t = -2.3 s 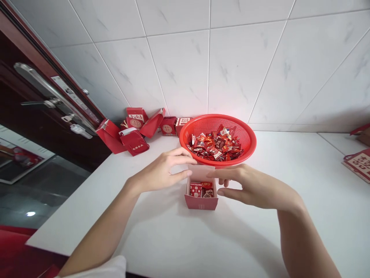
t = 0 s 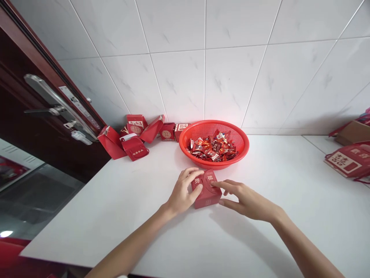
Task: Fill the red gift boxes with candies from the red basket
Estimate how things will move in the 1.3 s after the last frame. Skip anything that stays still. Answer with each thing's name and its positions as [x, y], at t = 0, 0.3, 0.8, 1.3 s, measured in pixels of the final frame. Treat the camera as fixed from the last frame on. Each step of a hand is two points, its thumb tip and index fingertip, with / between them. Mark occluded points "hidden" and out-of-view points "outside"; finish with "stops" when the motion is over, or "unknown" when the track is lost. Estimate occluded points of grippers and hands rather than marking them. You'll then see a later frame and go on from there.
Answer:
small red gift box with candies: [206, 190] [218, 191] [224, 187] [222, 186]
left hand: [200, 183]/[205, 174] [217, 185]/[216, 179] [216, 176]/[218, 173] [214, 180]/[214, 175]
right hand: [220, 199]/[209, 187] [221, 190]/[217, 179] [223, 192]/[225, 175] [223, 193]/[224, 173]

